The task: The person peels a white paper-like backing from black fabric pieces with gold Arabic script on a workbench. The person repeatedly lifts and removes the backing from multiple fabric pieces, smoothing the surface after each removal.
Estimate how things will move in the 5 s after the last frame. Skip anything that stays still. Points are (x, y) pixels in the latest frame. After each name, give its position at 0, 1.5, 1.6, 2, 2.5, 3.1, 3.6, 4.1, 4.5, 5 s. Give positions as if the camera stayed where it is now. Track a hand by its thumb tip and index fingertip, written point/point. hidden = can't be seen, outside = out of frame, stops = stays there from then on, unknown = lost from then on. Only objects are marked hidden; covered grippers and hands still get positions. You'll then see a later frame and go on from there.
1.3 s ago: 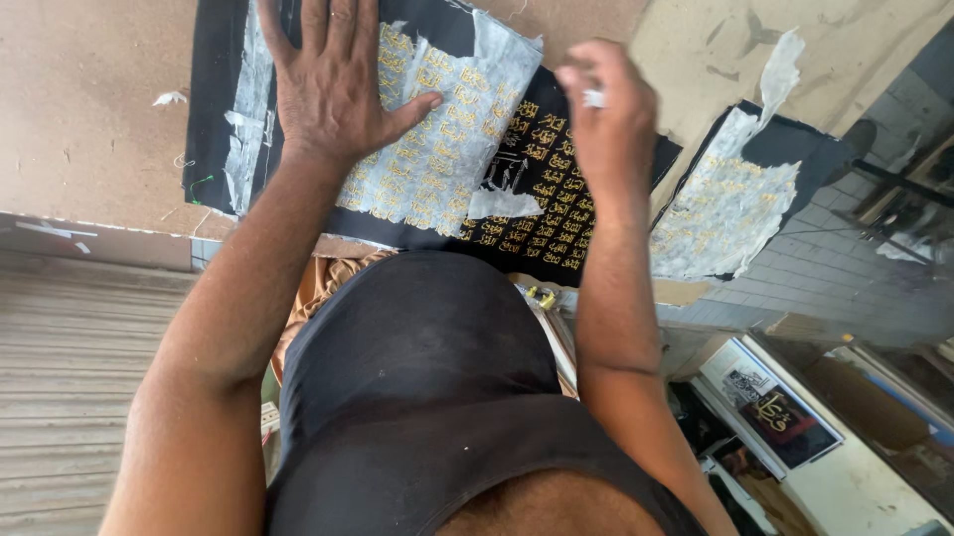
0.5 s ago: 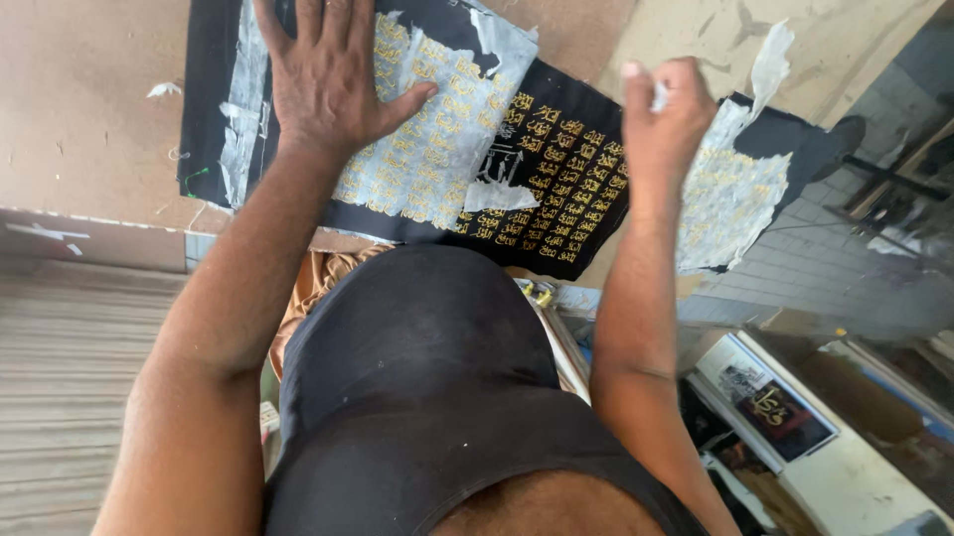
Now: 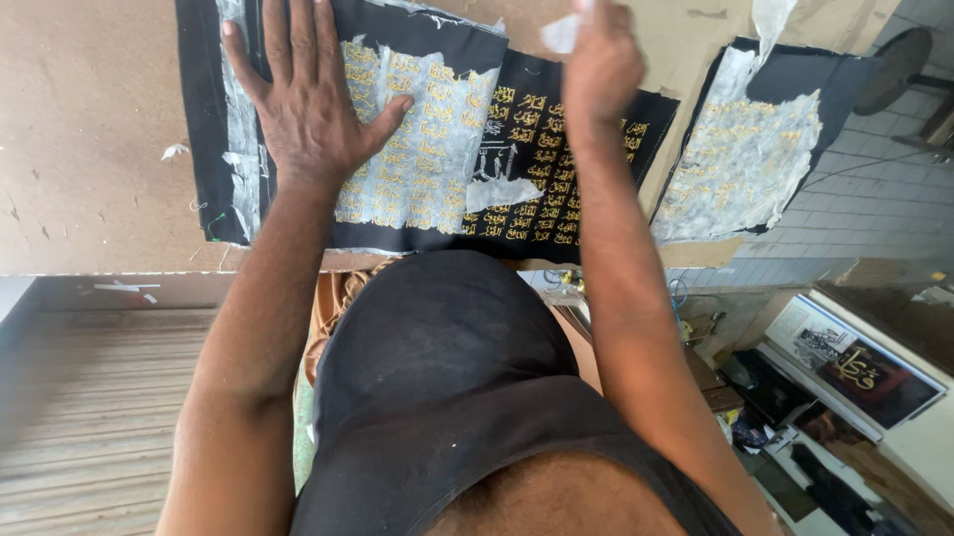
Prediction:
black fabric piece with gold Arabic script: (391, 134) (391, 134) (391, 134) (391, 134) (356, 157) (378, 135) (536, 152) (532, 152) (540, 189) (540, 189)
black fabric piece with gold Arabic script: hidden hidden hidden hidden (269, 160) (269, 160) (342, 131) (335, 118) (356, 148) (345, 156)
left hand: (418, 94)/outside (260, 221)/(244, 222) (247, 220)/(233, 224) (237, 232)/(234, 210) (234, 253)/(205, 219) (358, 282)/(352, 247) (297, 220)/(252, 204) (276, 207)/(229, 200) (260, 214)/(248, 215) (236, 211)/(258, 218)

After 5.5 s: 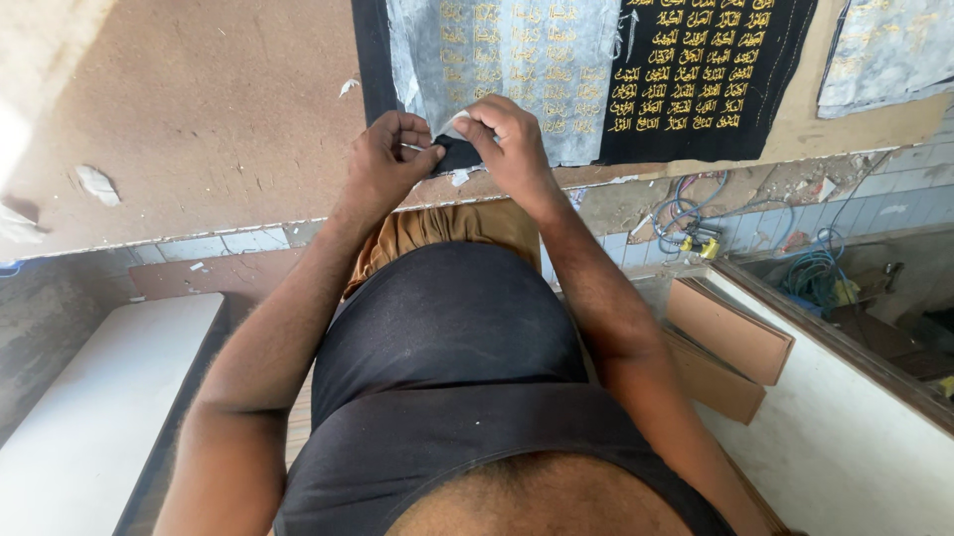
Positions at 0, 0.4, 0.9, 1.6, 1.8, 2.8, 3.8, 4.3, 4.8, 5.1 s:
black fabric piece with gold Arabic script: (504, 60) (492, 29) stops
wad of white backing paper: (453, 125) (425, 124) (506, 34) (534, 101) (531, 104) (550, 64) (399, 56) outside outside (386, 101)
left hand: (438, 146)/(423, 130) (434, 152)/(396, 83) (443, 154)/(393, 67) (506, 130)/(484, 41) (506, 128)/(487, 38) (496, 136)/(479, 49) (404, 163)/(391, 140) (405, 163)/(393, 141) (405, 161)/(362, 139) (391, 154)/(295, 140)
right hand: (451, 125)/(461, 123) (430, 123)/(440, 120) (517, 35)/(545, 9) (622, 79)/(640, 80) (557, 130)/(583, 118) (545, 64)/(555, 56) (399, 46)/(401, 42) unknown

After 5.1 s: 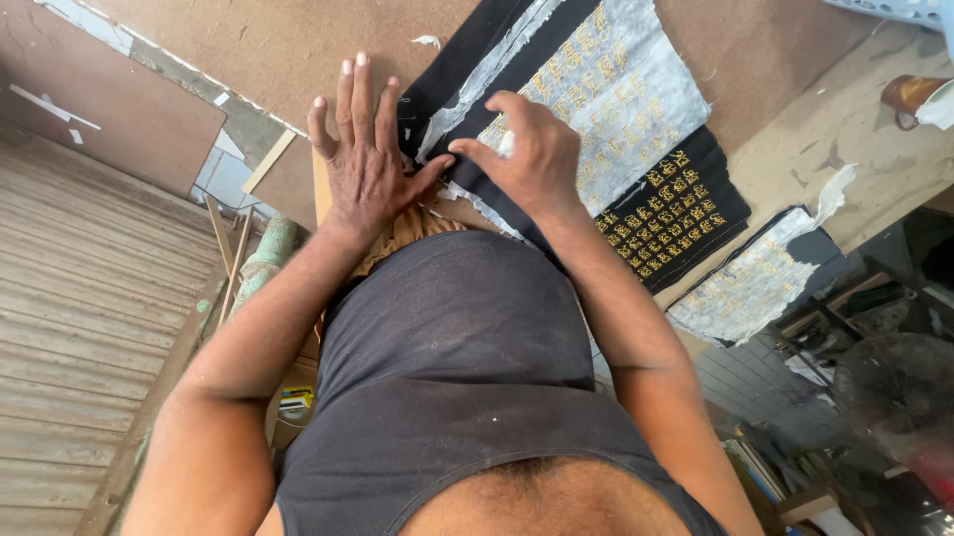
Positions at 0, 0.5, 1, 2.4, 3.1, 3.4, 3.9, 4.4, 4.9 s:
black fabric piece with gold Arabic script: (584, 122) (584, 122) (584, 122) (584, 122) (584, 122) (584, 122) (584, 122) (584, 122) (575, 161)
wad of white backing paper: (507, 143) (533, 71) (482, 121) (473, 151) (486, 134) (495, 133) (482, 138) (458, 150) (495, 163)
left hand: (447, 163)/(384, 82) (453, 171)/(380, 74) (448, 176)/(375, 77) (438, 156)/(380, 72) (434, 152)/(416, 127) (420, 145)/(412, 142) (430, 141)/(418, 104) (430, 161)/(399, 69) (451, 173)/(432, 123)
right hand: (455, 141)/(497, 113) (496, 55)/(517, 42) (472, 85)/(469, 89) (460, 143)/(469, 127) (475, 126)/(485, 109) (483, 106)/(487, 98) (450, 127)/(472, 112) (468, 131)/(477, 136) (476, 151)/(484, 150)

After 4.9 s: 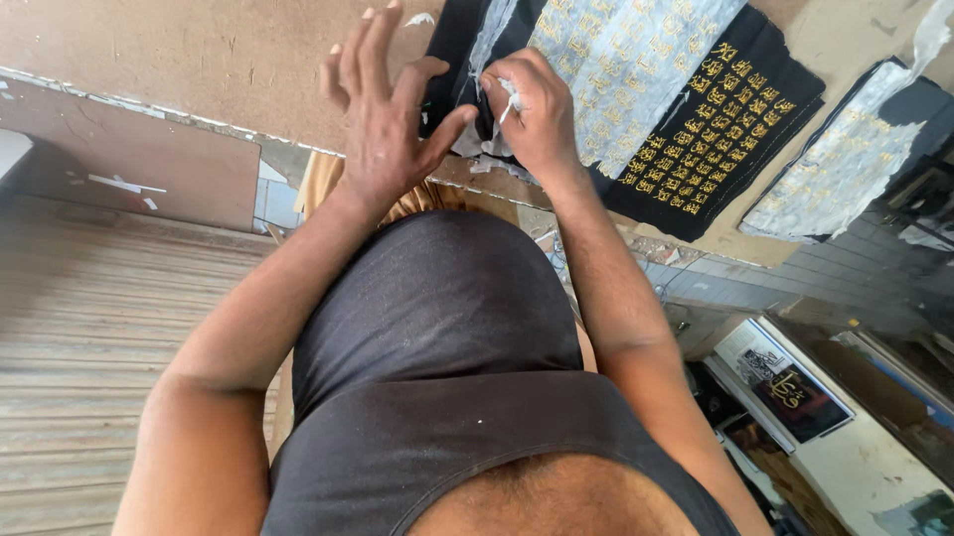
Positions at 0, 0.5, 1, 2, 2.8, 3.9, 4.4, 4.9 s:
black fabric piece with gold Arabic script: (605, 65) (619, 70) (619, 67) (613, 42) stops
wad of white backing paper: (510, 98) (527, 91) (540, 74) (575, 106) (480, 112) outside (509, 11) hidden
left hand: (465, 124)/(429, 73) (476, 136)/(439, 23) (472, 144)/(434, 20) (491, 119)/(473, 82) (471, 107)/(449, 119) (477, 110)/(451, 116) (475, 107)/(450, 115) (484, 101)/(450, 109)
right hand: (486, 91)/(494, 87) (503, 76)/(521, 59) (519, 38)/(527, 41) (545, 74)/(549, 76) (483, 86)/(486, 86) outside outside outside

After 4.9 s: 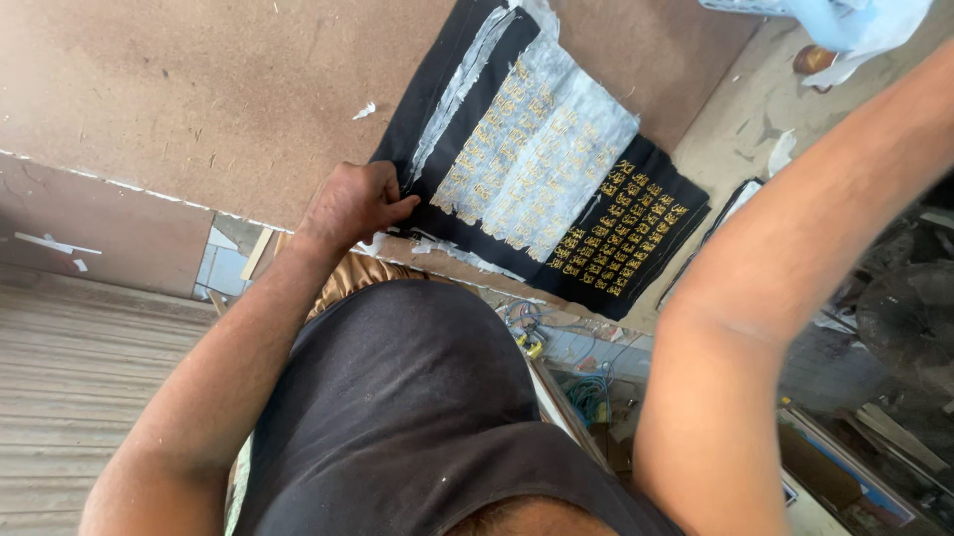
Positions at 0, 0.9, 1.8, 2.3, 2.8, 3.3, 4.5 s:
left hand: (416, 199)/(387, 205) (443, 176)/(409, 190) (437, 175)/(404, 187) (429, 169)/(396, 184) (430, 169)/(398, 184) (427, 173)/(399, 186) (433, 183)/(398, 194)
right hand: outside outside/(538, 1) outside (476, 30)/(492, 36) (436, 128)/(463, 90) (537, 10)/(540, 10) outside

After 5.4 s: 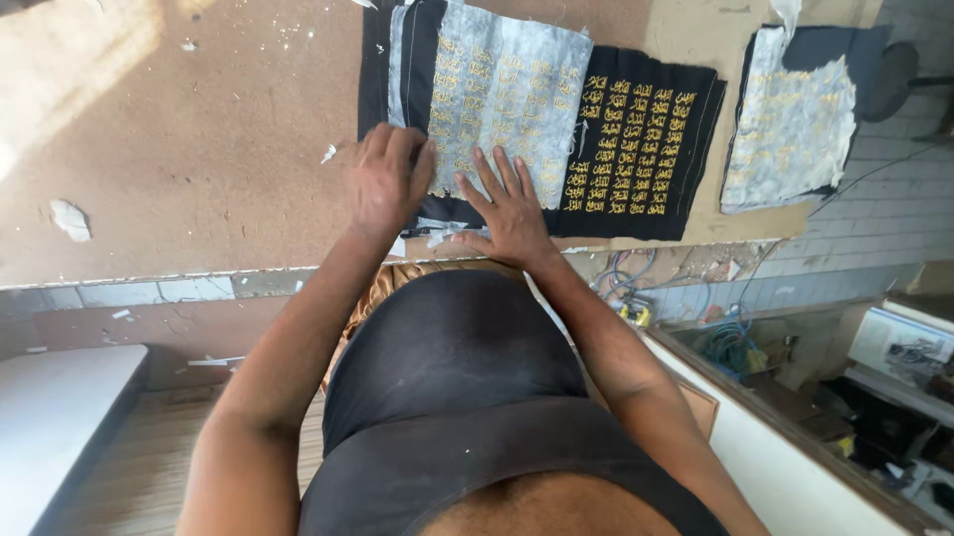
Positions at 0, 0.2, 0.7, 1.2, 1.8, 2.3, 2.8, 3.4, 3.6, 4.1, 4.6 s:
black fabric piece with gold Arabic script: (495, 113) (495, 113) (495, 113) (495, 113) (495, 113) (495, 113) (495, 113) (495, 113) (495, 113) (573, 148) (649, 118)
torn white backing pieces: (514, 33) (514, 33) (513, 29) (664, 58) (599, 40) outside hidden hidden hidden hidden hidden
left hand: (430, 146)/(418, 145) (456, 104)/(428, 48) (469, 100)/(401, 26) (477, 102)/(411, 23) (476, 104)/(415, 21) (467, 98)/(407, 19) (459, 84)/(406, 23) (337, 199)/(337, 184) (297, 294)/(306, 278) (508, 204)/(477, 184) (644, 247)/(657, 206)
right hand: (450, 237)/(457, 171) (448, 213)/(460, 172) (432, 21)/(447, 38) (660, 69)/(665, 87) (596, 51)/(598, 47) outside/(760, 12) unknown

